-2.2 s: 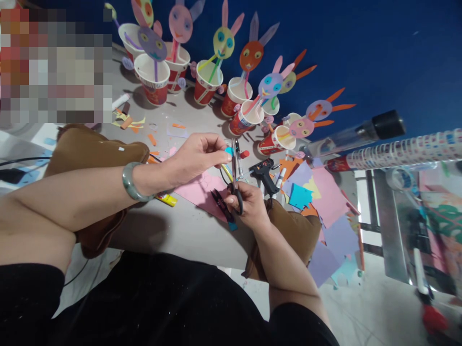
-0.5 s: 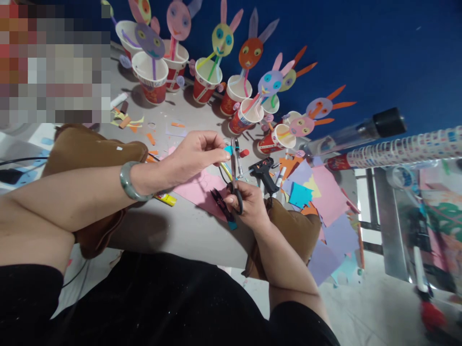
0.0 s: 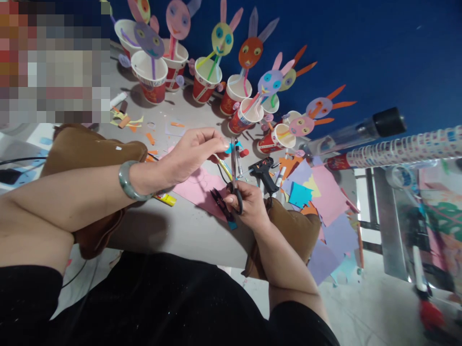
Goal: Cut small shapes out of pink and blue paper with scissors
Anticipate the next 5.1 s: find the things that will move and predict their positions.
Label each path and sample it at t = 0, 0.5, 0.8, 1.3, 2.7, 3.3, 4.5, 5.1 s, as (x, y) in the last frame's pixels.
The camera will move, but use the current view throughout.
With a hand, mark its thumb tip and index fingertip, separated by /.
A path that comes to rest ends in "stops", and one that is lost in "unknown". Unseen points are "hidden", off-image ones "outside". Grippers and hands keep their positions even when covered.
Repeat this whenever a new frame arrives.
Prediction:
left hand: (231, 143)/(223, 151) (230, 156)/(223, 159) (230, 156)/(221, 158) (230, 154)/(221, 156) (228, 155)/(221, 156) (226, 152)/(219, 155) (225, 149)/(221, 150) (223, 143)/(217, 148)
right hand: (221, 197)/(236, 200) (221, 197)/(235, 199) (221, 196)/(234, 199) (222, 196)/(234, 199) (222, 197)/(235, 200) (221, 197)/(235, 200) (221, 195)/(234, 201) (228, 188)/(234, 197)

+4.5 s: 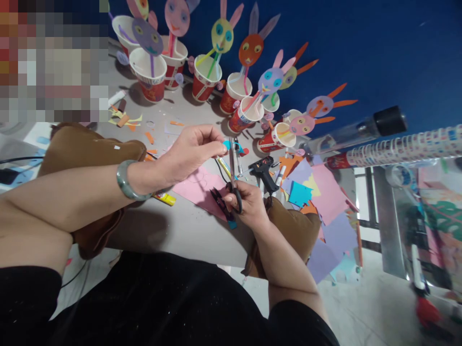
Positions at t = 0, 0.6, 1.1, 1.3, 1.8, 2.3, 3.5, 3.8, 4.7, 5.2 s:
black-handled scissors: (233, 177) (240, 176) (255, 172) (242, 180) (225, 196) (223, 190) (221, 190) (221, 189) (221, 189) (233, 184)
small blue paper piece: (227, 145) (226, 144) (233, 166) (221, 174) (219, 170) (216, 170) (215, 170) (215, 169) (213, 169) (209, 165)
left hand: (225, 148)/(221, 149) (223, 142)/(217, 148) (228, 165)/(225, 163) (217, 176)/(216, 170) (216, 171)/(214, 173) (210, 171)/(208, 174) (210, 169)/(207, 172) (209, 169)/(207, 172) (209, 170)/(206, 171) (206, 163)/(205, 168)
right hand: (221, 194)/(234, 200) (228, 187)/(234, 197) (242, 175)/(237, 188) (229, 185)/(230, 193) (218, 220)/(215, 206) (216, 218)/(219, 209) (213, 217)/(222, 208) (212, 216)/(222, 208) (212, 212)/(224, 209) (220, 197)/(227, 202)

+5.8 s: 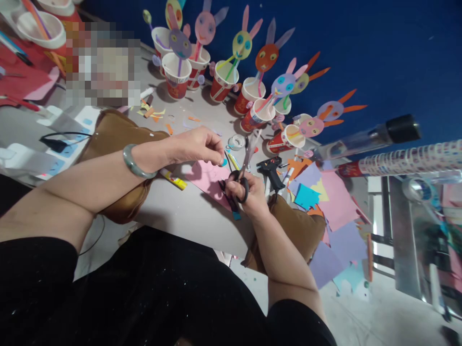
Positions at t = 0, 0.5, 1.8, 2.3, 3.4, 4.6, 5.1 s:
black-handled scissors: (242, 172) (246, 170) (231, 176) (229, 175) (246, 167) (253, 165) (256, 207)
small blue paper piece: (224, 162) (226, 180) (227, 159) (225, 158) (207, 172) hidden hidden
left hand: (220, 163)/(221, 162) (223, 181)/(222, 180) (223, 161)/(221, 160) (222, 160)/(220, 160) (200, 173)/(202, 174) (166, 170)/(167, 171) (193, 189)/(198, 184)
right hand: (226, 181)/(228, 184) (221, 182)/(226, 182) (224, 191)/(224, 192) (222, 192)/(227, 194) (238, 172)/(230, 183) (240, 165)/(234, 177) (241, 211)/(248, 211)

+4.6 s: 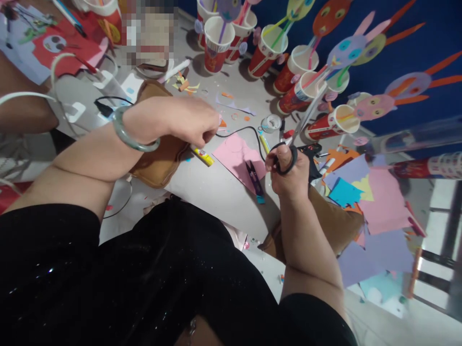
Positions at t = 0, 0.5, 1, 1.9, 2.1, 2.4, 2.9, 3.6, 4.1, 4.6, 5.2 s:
black-handled scissors: (293, 142) (288, 189) (282, 197) (307, 201) (309, 174) (292, 145) (298, 147) (300, 147) (294, 150) (300, 148) (270, 152)
small blue paper piece: (261, 200) (261, 200) (259, 197) (265, 201) (271, 178) (269, 156) (266, 150) (267, 149) (260, 152) (266, 148) (278, 126)
left hand: (198, 142)/(198, 144) (221, 164)/(226, 162) (201, 150)/(203, 156) (244, 162)/(250, 161) (261, 177)/(276, 174) (265, 157)/(270, 155) (262, 147)/(262, 151) (261, 145)/(262, 147) (261, 152)/(262, 149) (265, 148)/(263, 147) (275, 126)/(268, 126)
right hand: (279, 141)/(267, 156) (269, 192)/(277, 193) (266, 202)/(270, 202) (265, 202)/(278, 201) (268, 178)/(277, 177) (266, 154)/(273, 157) (264, 153)/(273, 150) (269, 152)/(277, 150) (262, 153)/(272, 152) (270, 149)/(274, 153) (257, 161)/(254, 163)

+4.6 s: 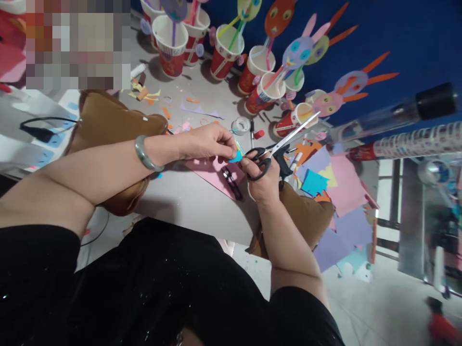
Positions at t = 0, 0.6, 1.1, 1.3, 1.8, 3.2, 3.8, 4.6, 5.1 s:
black-handled scissors: (268, 154) (241, 161) stops
small blue paper piece: (237, 157) (244, 136) (243, 139) (243, 139) (241, 139) (241, 138) (241, 138) stops
left hand: (235, 158)/(233, 157) (241, 136)/(234, 138) (239, 138)/(235, 140) (240, 140)/(234, 141) (239, 139)/(234, 141) (238, 137)/(235, 138) (237, 135)/(235, 136) (236, 134)/(234, 133) (244, 128)/(235, 133)
right hand: (240, 158)/(246, 159) (228, 175)/(228, 172) (227, 174)/(229, 174) (227, 173)/(228, 174) (228, 172)/(229, 175) (229, 173)/(232, 177) (229, 173)/(235, 179) stops

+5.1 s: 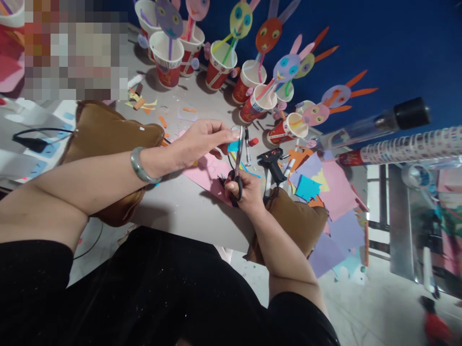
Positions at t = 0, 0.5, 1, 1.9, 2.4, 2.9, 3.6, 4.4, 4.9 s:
left hand: (239, 138)/(231, 142) (232, 149)/(229, 148) (231, 147)/(227, 145) (235, 134)/(228, 142) (230, 145)/(228, 143) (230, 143)/(227, 143) (232, 145)/(229, 147) (232, 148)/(228, 150) (234, 139)/(227, 148)

